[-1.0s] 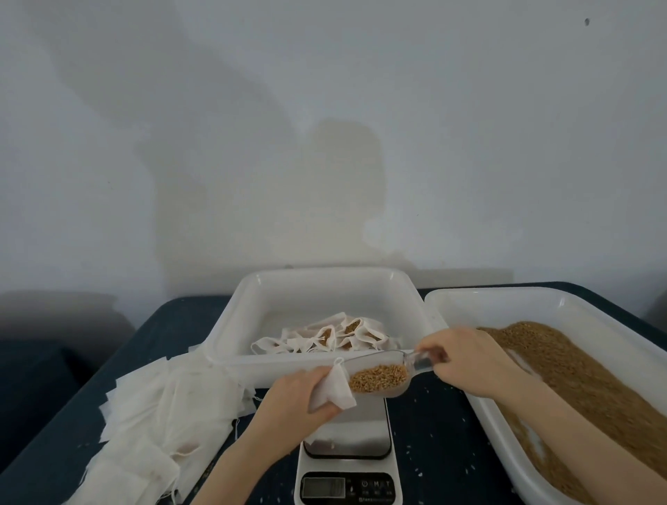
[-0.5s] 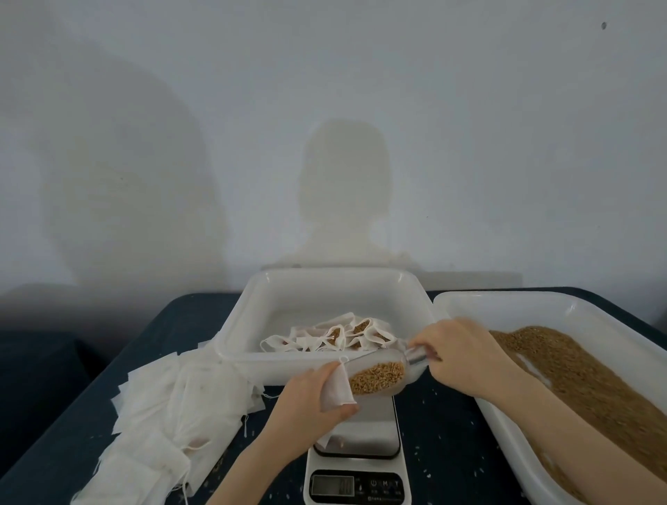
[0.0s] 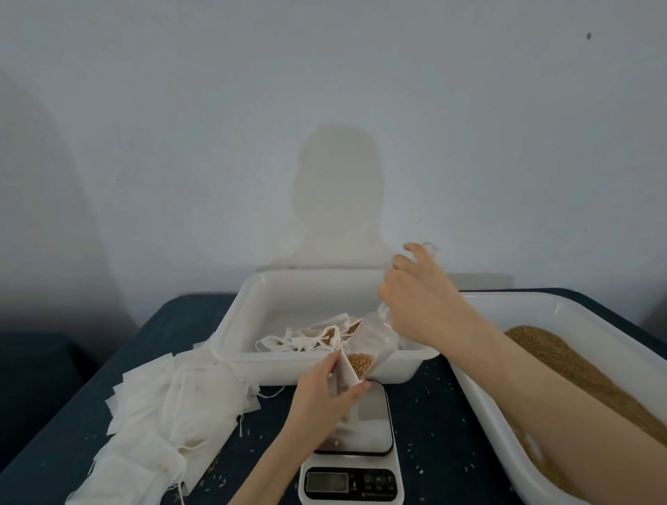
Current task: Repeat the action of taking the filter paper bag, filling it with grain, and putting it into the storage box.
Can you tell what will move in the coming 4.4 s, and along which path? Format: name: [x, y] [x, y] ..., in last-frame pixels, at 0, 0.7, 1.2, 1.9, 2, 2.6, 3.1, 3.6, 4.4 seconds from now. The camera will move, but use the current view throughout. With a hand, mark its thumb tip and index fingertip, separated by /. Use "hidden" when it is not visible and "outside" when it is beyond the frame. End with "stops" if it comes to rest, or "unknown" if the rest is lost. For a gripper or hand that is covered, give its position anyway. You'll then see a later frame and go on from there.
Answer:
white filter paper bag: [348, 385] [359, 383] [369, 384] [368, 406] [368, 405] [362, 403] [352, 406] [342, 406] [347, 379]
clear plastic scoop: [376, 335] [381, 324] [434, 349] [515, 400] [514, 400] [517, 414] [519, 428] stops
left hand: [368, 381]/[346, 349] [379, 372]/[363, 352] [373, 365]/[376, 374] [362, 397]/[369, 397] [362, 397]/[369, 391] [353, 404]/[351, 368] [278, 396]/[287, 386] [270, 404]/[284, 395] [346, 367]/[349, 343]
right hand: [397, 296]/[395, 305] [406, 280]/[401, 299] [510, 339]/[482, 340] [553, 436]/[566, 434] [531, 422]/[551, 434] [460, 353]/[467, 365] [396, 388]/[404, 406] [349, 396]/[349, 382] [347, 347]/[332, 359]

